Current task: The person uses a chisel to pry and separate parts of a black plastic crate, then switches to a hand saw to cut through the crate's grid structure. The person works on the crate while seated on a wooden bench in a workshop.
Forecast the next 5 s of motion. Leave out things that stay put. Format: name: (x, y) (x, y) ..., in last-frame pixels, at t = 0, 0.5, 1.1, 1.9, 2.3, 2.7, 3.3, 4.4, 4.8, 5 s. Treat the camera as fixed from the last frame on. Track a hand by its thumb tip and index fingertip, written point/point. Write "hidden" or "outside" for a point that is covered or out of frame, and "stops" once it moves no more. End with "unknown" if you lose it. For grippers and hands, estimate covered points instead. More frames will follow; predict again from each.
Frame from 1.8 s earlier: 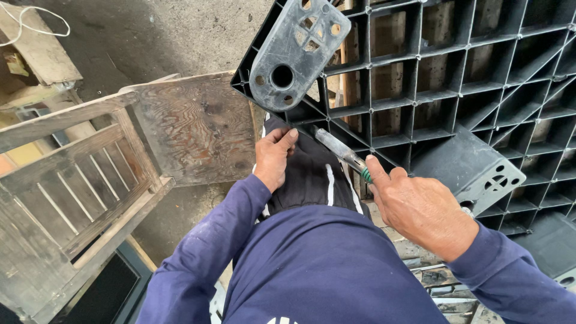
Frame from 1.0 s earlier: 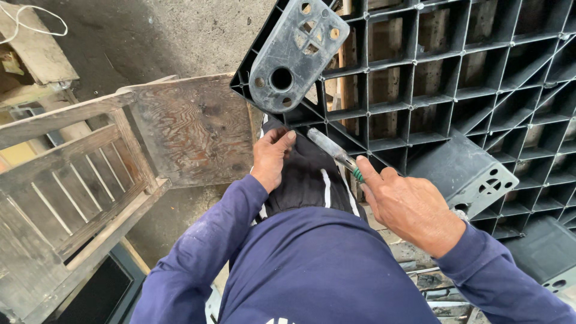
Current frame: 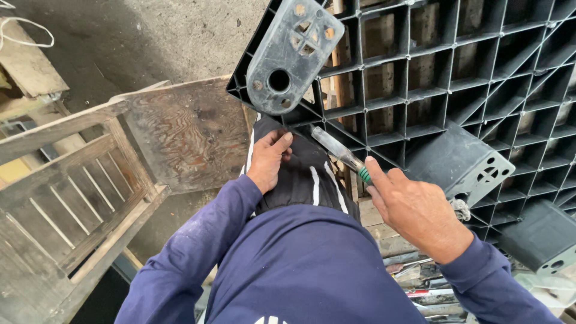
chisel-tipped hot iron with green and black handle: (351, 162) (338, 162) (329, 159) (325, 166) (327, 172) (453, 197) (467, 203) (431, 151) (423, 144) (422, 143)
small crumpled gray rag: (459, 209) (459, 209) (459, 209) (459, 209) (459, 209) (459, 209) (464, 155) (349, 128) stops
left hand: (288, 135)/(290, 135) (284, 132)/(287, 128) (284, 135)/(288, 126) (283, 133)/(286, 124) (281, 136)/(284, 128) (381, 170)/(384, 146) (437, 140)/(439, 138) (346, 136)/(328, 127) (337, 133)/(329, 127) (332, 131)/(330, 124)
right hand: (371, 194)/(367, 156) (363, 200)/(366, 170) (361, 204)/(351, 163) (348, 198)/(342, 174) (352, 204)/(348, 179) (418, 227)/(422, 210) (444, 226)/(438, 212) (415, 185)/(413, 164) (409, 180)/(407, 158) (409, 179)/(407, 156)

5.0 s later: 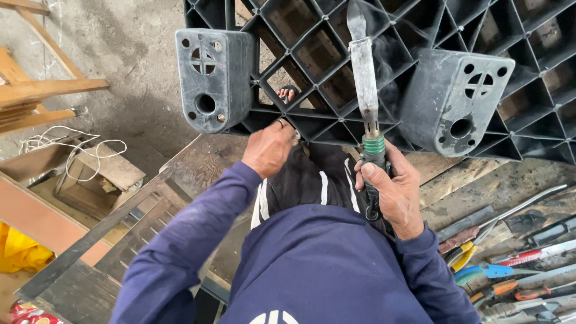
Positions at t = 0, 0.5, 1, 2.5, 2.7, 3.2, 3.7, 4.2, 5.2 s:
black plastic grid crate: (405, 54) (403, 54) (419, 37) (406, 28) outside stops
chisel-tipped hot iron with green and black handle: (371, 121) (368, 123) (409, 146) (457, 192) (460, 211) (518, 313) (566, 311) outside outside
small crumpled gray rag: (296, 136) hidden hidden (441, 121) (435, 154) (463, 280) (493, 254) (535, 249) (546, 230)
blue-handled hand saw: (495, 271) (495, 271) (495, 271) (495, 271) (495, 271) (495, 271) (495, 271) (495, 271) (526, 274)
left hand: (295, 140)/(292, 134) (279, 151)/(267, 132) (277, 135)/(274, 129) (451, 111)/(460, 90) (436, 145)/(425, 133) (466, 301)/(467, 269) (496, 260)/(501, 253) (536, 257)/(541, 249) (524, 262)/(538, 248)
right hand: (365, 165)/(367, 139) (367, 168)/(370, 140) (380, 190)/(392, 167) (388, 190)/(408, 180) (390, 208)/(413, 202) (459, 301)/(473, 302) (514, 295)/(526, 298) (549, 273)/(572, 287) (494, 266)/(507, 273)

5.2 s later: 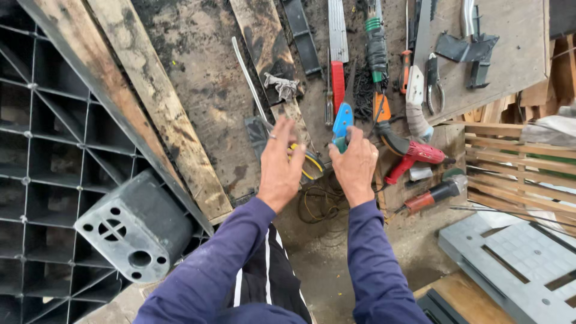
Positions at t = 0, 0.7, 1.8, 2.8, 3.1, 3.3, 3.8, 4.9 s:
blue-handled hand saw: (343, 121) (224, 210) outside outside outside outside outside outside
left hand: (299, 149)/(289, 120) (257, 263)/(257, 248) outside outside outside outside outside outside
right hand: (333, 146)/(349, 130) (278, 206)/(276, 186) (135, 306)/(123, 289) (134, 284)/(139, 265) (176, 298)/(179, 284) (222, 320)/(223, 311) (225, 323)/(227, 313) outside/(215, 323)

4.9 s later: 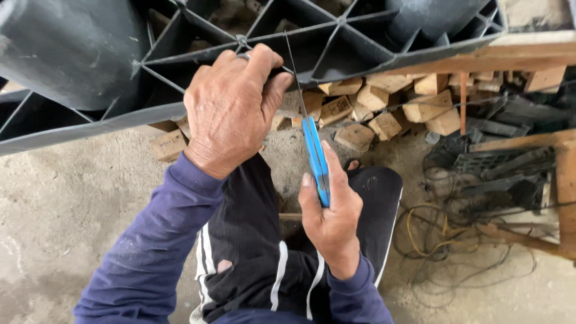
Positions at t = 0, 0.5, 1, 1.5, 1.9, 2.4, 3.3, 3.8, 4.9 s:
blue-handled hand saw: (312, 144) (313, 147) (322, 115) (322, 168) (317, 149) (322, 131) (329, 172) (322, 131) (325, 150)
left hand: (293, 78)/(274, 72) (290, 75)/(273, 69) (289, 76)/(274, 69) (293, 70)/(281, 61) (305, 71)/(289, 56) (279, 94)/(279, 86) (284, 100)/(273, 77) (280, 86)/(277, 85) (295, 93)/(282, 80)
right hand: (311, 181)/(328, 150) (307, 176)/(328, 144) (313, 160)/(333, 126) (315, 175)/(334, 142) (307, 172)/(325, 133) (319, 168)/(342, 137) (320, 175)/(339, 143) (319, 168)/(335, 137) (318, 178)/(336, 147)

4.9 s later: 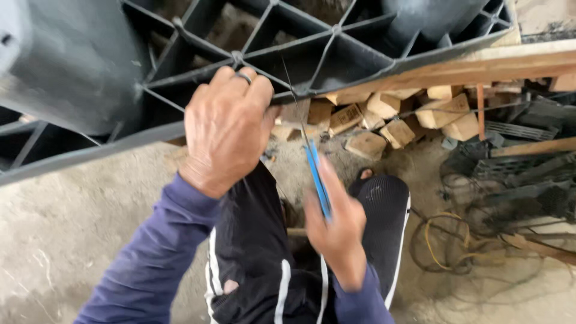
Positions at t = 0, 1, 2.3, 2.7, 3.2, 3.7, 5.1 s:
blue-handled hand saw: (314, 162) (382, 149) (354, 144) (356, 157) (344, 134) (361, 149) (351, 133)
left hand: (278, 113)/(263, 103) (290, 107)/(266, 88) (333, 126)/(347, 141) (327, 131)/(338, 144) (321, 117)/(336, 136) (328, 120)/(342, 127) (324, 118)/(333, 134)
right hand: (310, 189)/(323, 159) (389, 190)/(383, 150) (375, 186)/(346, 155) (377, 184)/(345, 153) (370, 178)/(342, 148) (372, 167)/(344, 141) (373, 171)/(349, 134)

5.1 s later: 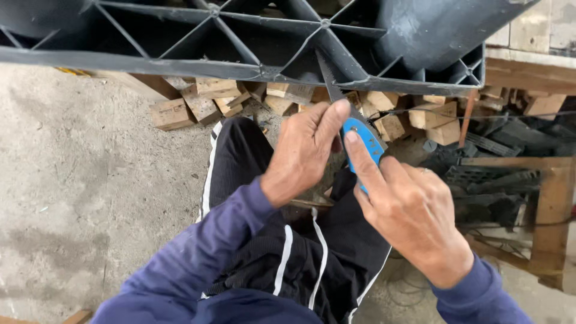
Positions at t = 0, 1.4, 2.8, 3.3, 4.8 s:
blue-handled hand saw: (359, 140) (364, 114) (383, 127) (393, 127) (445, 235)
left hand: (336, 117)/(338, 136) (345, 22)/outside (328, 19)/(335, 6) (324, 35)/(330, 23) (302, 62)/(306, 34)
right hand: (369, 184)/(359, 140) (368, 165)/(365, 129) (390, 169)/(381, 135) (391, 156)/(379, 125) (451, 276)/(471, 238)

